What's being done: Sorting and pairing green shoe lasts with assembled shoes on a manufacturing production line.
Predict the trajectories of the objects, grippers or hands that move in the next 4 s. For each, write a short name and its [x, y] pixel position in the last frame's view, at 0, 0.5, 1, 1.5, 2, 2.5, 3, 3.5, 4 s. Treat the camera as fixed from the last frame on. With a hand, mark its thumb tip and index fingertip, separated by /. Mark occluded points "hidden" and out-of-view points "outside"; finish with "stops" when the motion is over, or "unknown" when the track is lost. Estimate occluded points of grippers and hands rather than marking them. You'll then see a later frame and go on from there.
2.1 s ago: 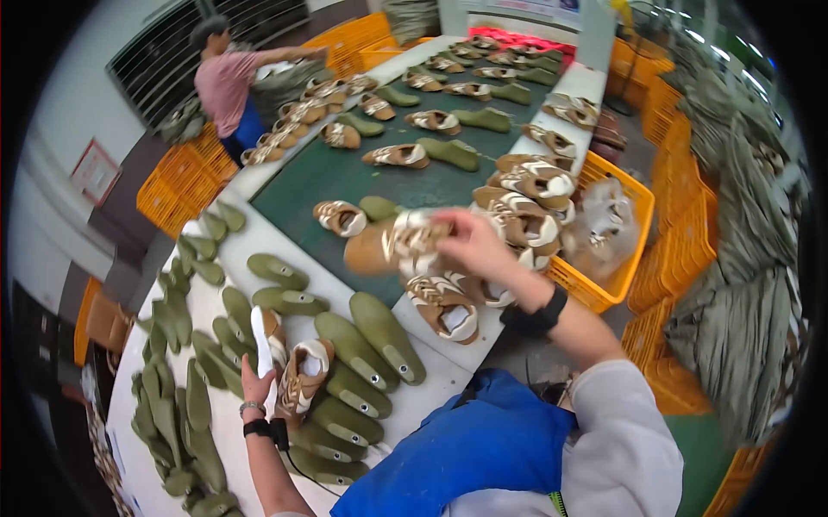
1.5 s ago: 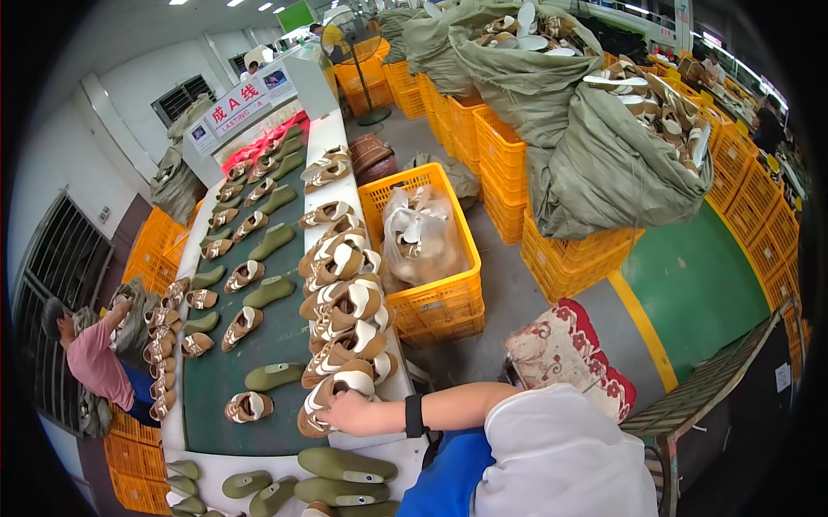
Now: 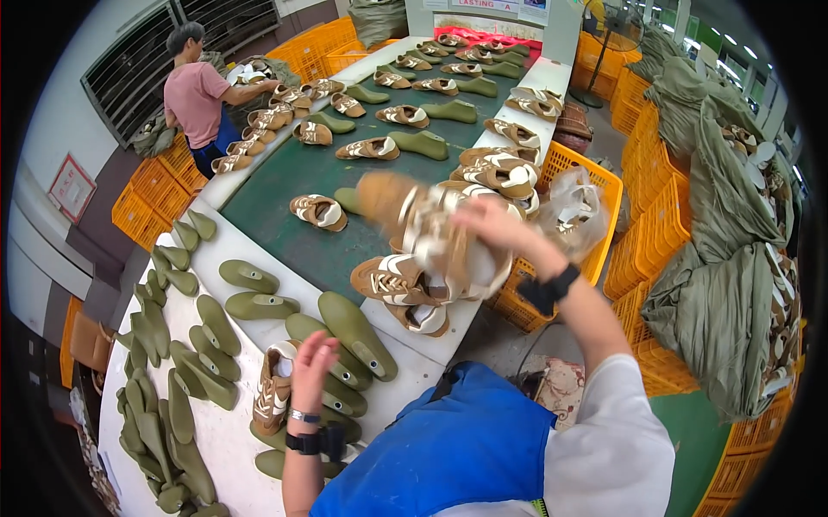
brown and white sneaker: [399, 279] [399, 279] [404, 279] [407, 286] [418, 287] stops
brown and white sneaker: [272, 388] [284, 365] [314, 324] [379, 312] [378, 304] stops
brown and white sneaker: [420, 226] [478, 182] [487, 185] stops
green shoe last: [248, 275] [248, 275] [248, 275] [248, 275] [248, 275] [248, 275] [244, 271] [321, 258] hidden
left hand: [324, 350]/[321, 333] [285, 366]/[261, 352] [300, 312]/[306, 296] [378, 346]/[378, 317] [336, 435]/[312, 420] [329, 432]/[305, 426] [334, 441]/[310, 433] [328, 438]/[304, 430] [317, 431]/[296, 425]
right hand: [452, 219]/[455, 216] [494, 181]/[499, 163] [434, 279]/[427, 258] [429, 309]/[422, 290] [363, 414]/[346, 408] [259, 267]/[258, 268] [262, 276]/[261, 266] [344, 262]/[346, 258] [304, 273]/[308, 261]

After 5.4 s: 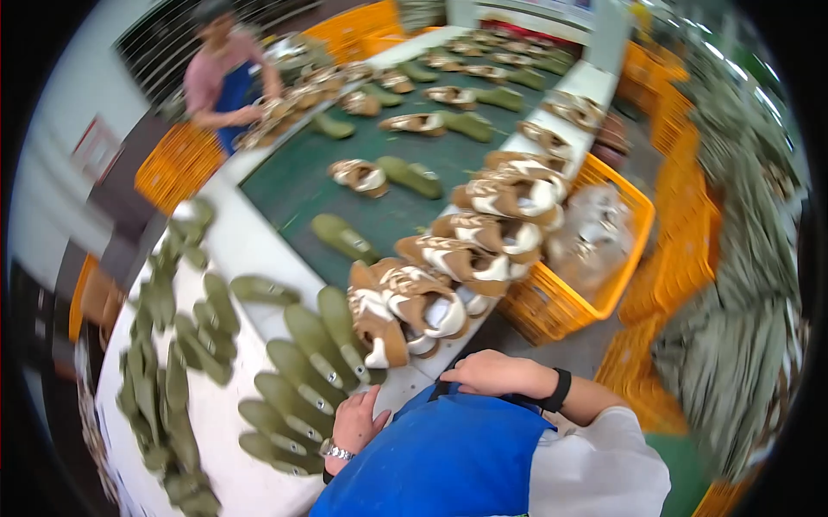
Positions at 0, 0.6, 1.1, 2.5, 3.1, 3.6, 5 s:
brown and white sneaker: [420, 295] [420, 295] [420, 295] [420, 295] [420, 295] [420, 295] [391, 293]
brown and white sneaker: [375, 314] [375, 314] [359, 300] [302, 218] stops
left hand: [387, 414]/[375, 388] [344, 452]/[325, 439] [302, 438]/[285, 431] [298, 435]/[285, 429] [286, 444]/[267, 444] [269, 438]/[257, 426] [264, 444]/[257, 436]
right hand: [464, 392]/[449, 382] [382, 373]/[361, 361] [365, 327]/[366, 295] [287, 336]/[272, 332] [321, 369]/[312, 346] [331, 92]/[305, 100] [412, 341]/[409, 318]

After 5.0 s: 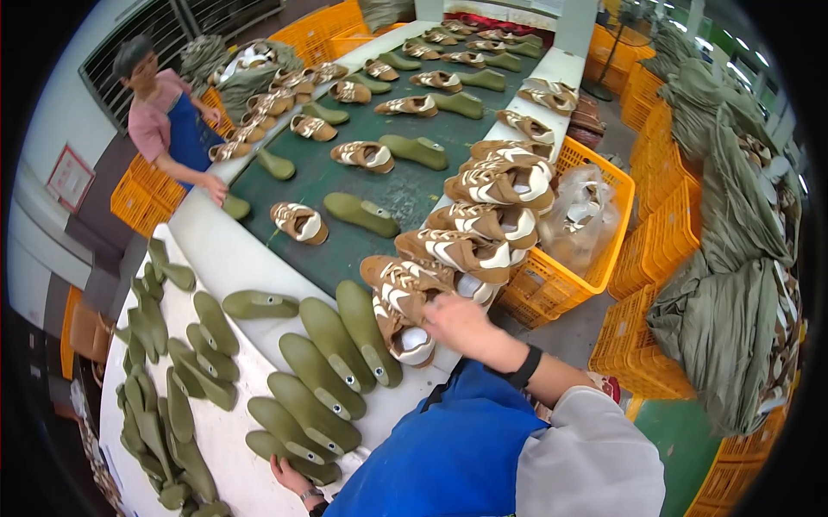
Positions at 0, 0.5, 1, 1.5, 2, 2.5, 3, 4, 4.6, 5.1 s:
green shoe last: [367, 332] [367, 332] [367, 332] [365, 321] [333, 289] [323, 263] [320, 265] [324, 255] stops
left hand: [282, 460]/[273, 453] [287, 457]/[278, 451] [289, 457]/[280, 451] [290, 458]/[282, 453] [293, 458]/[285, 453] [297, 462]/[288, 456] [293, 461]/[285, 455] [278, 461]/[271, 455] [314, 459]/[286, 471] [313, 461]/[286, 472]
right hand: [429, 334]/[423, 311] [441, 356]/[439, 346] [377, 379]/[375, 363] [381, 380]/[379, 364] [340, 266]/[345, 263] [349, 273]/[340, 273] [345, 279]/[336, 282] [460, 317]/[445, 294] [465, 324]/[459, 309] [439, 353]/[417, 345]

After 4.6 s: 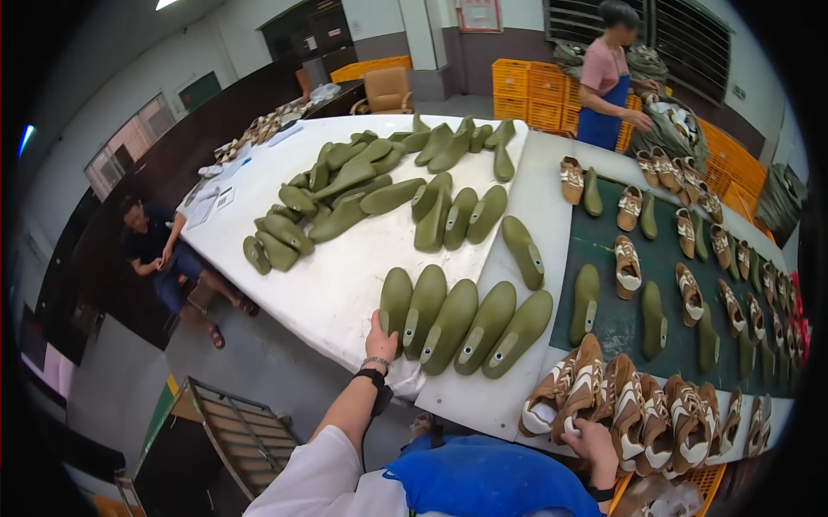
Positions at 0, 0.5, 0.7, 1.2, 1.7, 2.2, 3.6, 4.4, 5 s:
green shoe last: [523, 251] [523, 251] [523, 251] [523, 251] [523, 251] [523, 234] [551, 242] stops
green shoe last: [433, 220] [433, 220] [433, 220] [433, 220] [433, 220] [446, 235] [478, 248] stops
green shoe last: [428, 195] [428, 195] [428, 195] [428, 195] [434, 195] [449, 201] [415, 230] [447, 240] [447, 240]
green shoe last: [392, 196] [392, 196] [392, 196] [392, 196] [392, 196] [392, 196] [392, 196] [377, 217] [456, 171]
left hand: [396, 334]/[376, 310] [394, 334]/[374, 310] [396, 338]/[379, 311] [407, 281]/[402, 259] [433, 211]/[427, 192] [444, 220]/[443, 199] [418, 246]/[409, 227] [397, 221]/[395, 214] [340, 203]/[325, 191]
right hand: [564, 440]/[575, 431] [544, 426]/[548, 406] [502, 420]/[505, 402] [474, 360]/[483, 344] [494, 289]/[503, 271] [527, 259]/[545, 253] [552, 262]/[570, 256] stops

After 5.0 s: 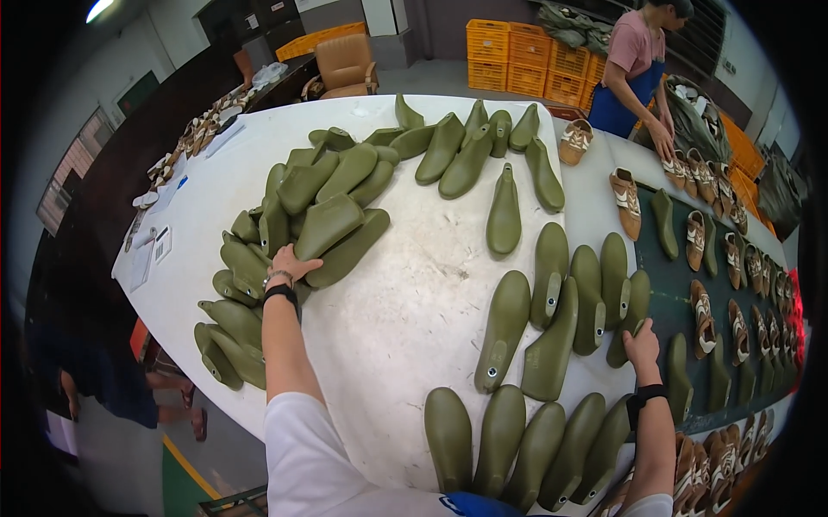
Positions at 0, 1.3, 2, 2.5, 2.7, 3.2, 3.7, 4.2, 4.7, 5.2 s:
green shoe last: [329, 226] [461, 221] [455, 280] [440, 334] [466, 333] stops
green shoe last: [274, 213] [274, 213] [274, 213] [274, 213] [274, 213] [288, 210] [384, 171] [495, 213] stops
green shoe last: [347, 173] [347, 173] [347, 173] [347, 173] [347, 173] [347, 173] [347, 173] [355, 176] [381, 176] [377, 193]
left hand: [319, 265]/[291, 243] [438, 266]/[434, 246] [444, 305]/[449, 270] [447, 340]/[440, 321] [477, 335]/[468, 312] [301, 233]/[284, 237] [383, 192]/[366, 188] [357, 206]/[355, 200] [392, 205]/[381, 190] [375, 228]/[356, 210]
right hand: [627, 335]/[646, 324] [631, 336]/[650, 328] [631, 336]/[650, 327] [631, 334]/[649, 324] [630, 340]/[649, 328] [633, 351]/[653, 338] [625, 347]/[645, 334] stops

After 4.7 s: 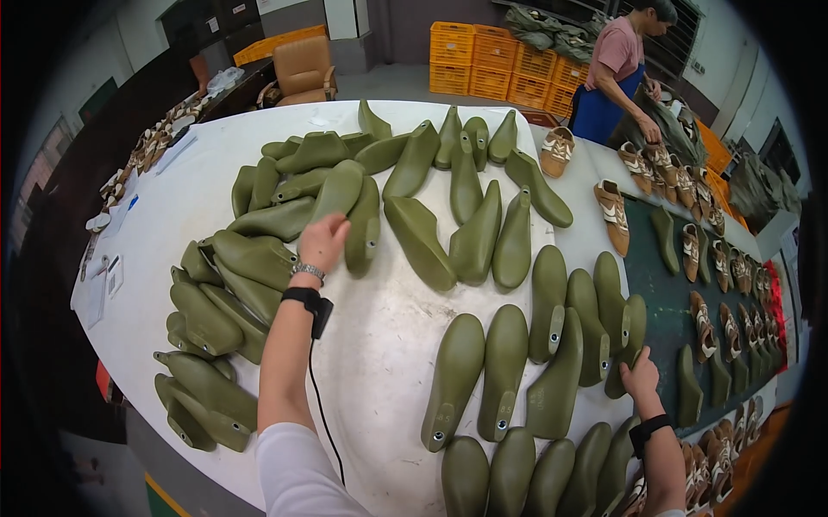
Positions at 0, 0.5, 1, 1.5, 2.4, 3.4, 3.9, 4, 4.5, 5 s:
green shoe last: [335, 198] [331, 216] [366, 250] [406, 202] stops
green shoe last: [254, 258] [254, 258] [254, 258] [254, 258] [234, 258] [401, 381] stops
green shoe last: [204, 314] [204, 314] [204, 314] [204, 314] [204, 314] [197, 313] [199, 308] [198, 302] [277, 294] [359, 373]
left hand: [350, 232]/[336, 213] [331, 260]/[307, 238] [326, 281]/[366, 279] [335, 240]/[310, 223] [298, 249]/[265, 235] [206, 310]/[177, 314] [219, 303]/[184, 295] [229, 308]/[192, 300] [237, 255]/[206, 272] [377, 351]/[366, 311]

